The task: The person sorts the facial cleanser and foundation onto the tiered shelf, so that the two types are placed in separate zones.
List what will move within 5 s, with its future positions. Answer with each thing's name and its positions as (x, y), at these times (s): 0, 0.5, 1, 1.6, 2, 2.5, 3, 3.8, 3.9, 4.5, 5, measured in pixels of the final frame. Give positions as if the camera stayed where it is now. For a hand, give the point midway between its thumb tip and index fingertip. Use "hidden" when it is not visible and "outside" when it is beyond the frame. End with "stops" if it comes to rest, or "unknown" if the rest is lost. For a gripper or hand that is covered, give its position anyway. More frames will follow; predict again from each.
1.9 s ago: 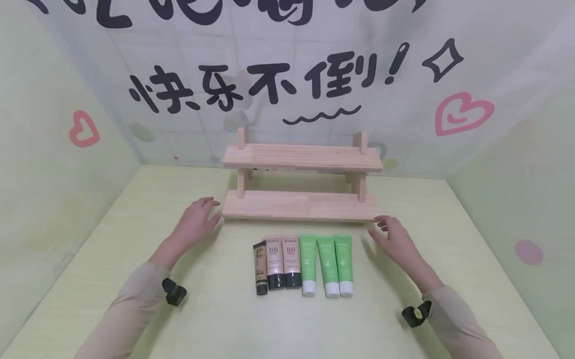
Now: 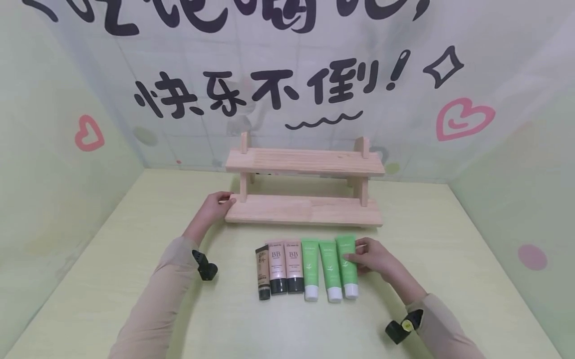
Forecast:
green facial cleanser tube: (348, 265) (341, 250) (328, 239) (315, 218) (310, 206) (300, 191) (289, 175) (269, 144) (268, 140) (261, 132) (260, 134)
right hand: (352, 254) (342, 238) (329, 229) (316, 210) (310, 198) (300, 182) (288, 165) (269, 134) (268, 132) (262, 124) (261, 127)

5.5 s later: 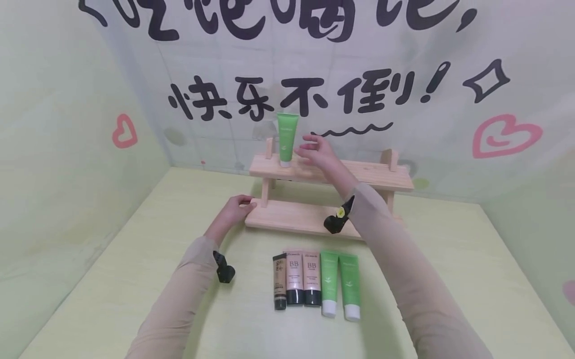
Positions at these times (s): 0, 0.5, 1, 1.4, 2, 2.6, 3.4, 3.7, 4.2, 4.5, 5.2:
green facial cleanser tube: (350, 286) (350, 286) (350, 286) (350, 286) (350, 286) (350, 286) (350, 284) (348, 283) (349, 280) (348, 271) (341, 249)
right hand: (301, 142) (308, 170) (316, 191) (327, 214) (349, 239) (363, 252) (352, 276) (349, 275) (352, 270) (349, 261) (342, 239)

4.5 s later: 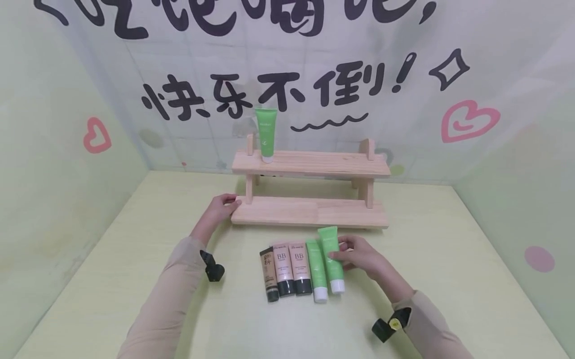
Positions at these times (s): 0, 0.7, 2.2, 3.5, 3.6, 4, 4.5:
green facial cleanser tube: (332, 259) (324, 239) (322, 198) (315, 150) (315, 146) (313, 137) (308, 139)
right hand: (333, 250) (325, 229) (325, 189) (318, 144) (318, 140) (316, 130) (312, 132)

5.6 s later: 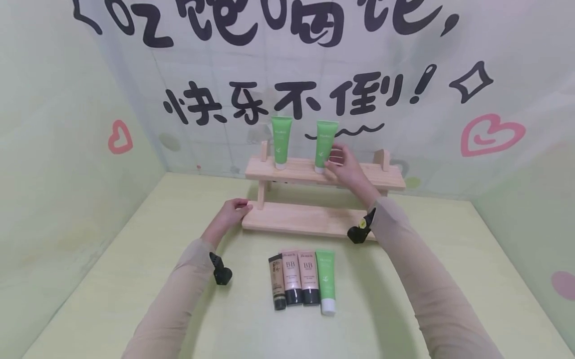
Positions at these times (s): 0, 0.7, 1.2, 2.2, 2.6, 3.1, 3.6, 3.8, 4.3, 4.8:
green facial cleanser tube: (327, 282) (327, 282) (327, 282) (327, 282) (327, 282) (325, 280) (325, 280) (326, 280) (329, 273) (334, 260)
right hand: (330, 153) (335, 185) (331, 209) (335, 255) (331, 267) (325, 272) (324, 271) (325, 271) (327, 264) (333, 249)

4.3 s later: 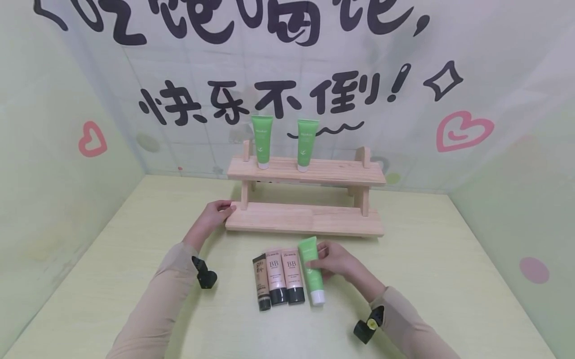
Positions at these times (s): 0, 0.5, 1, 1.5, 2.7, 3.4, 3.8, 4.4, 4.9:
green facial cleanser tube: (313, 270) (317, 258) (323, 243) (329, 227) (347, 183) (357, 163) (357, 151) (349, 147) (349, 148)
right hand: (311, 262) (317, 247) (323, 233) (330, 219) (349, 176) (360, 156) (360, 144) (352, 141) (351, 144)

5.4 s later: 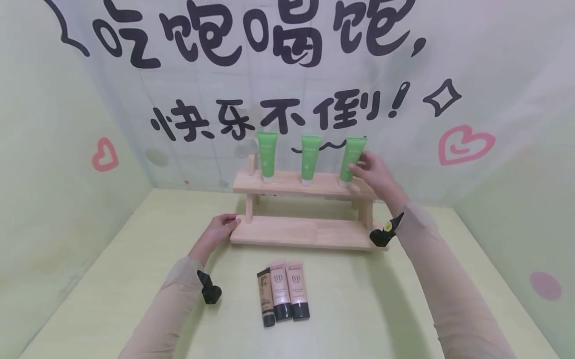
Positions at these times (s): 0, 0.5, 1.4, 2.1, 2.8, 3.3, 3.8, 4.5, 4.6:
pink BB cream tube with black cap: (297, 291) (297, 291) (297, 291) (297, 291) (297, 291) (297, 287) (296, 284) (296, 268) (295, 264)
right hand: (352, 159) (358, 166) (340, 210) (318, 238) (301, 269) (297, 273) (298, 270) (295, 258) (294, 255)

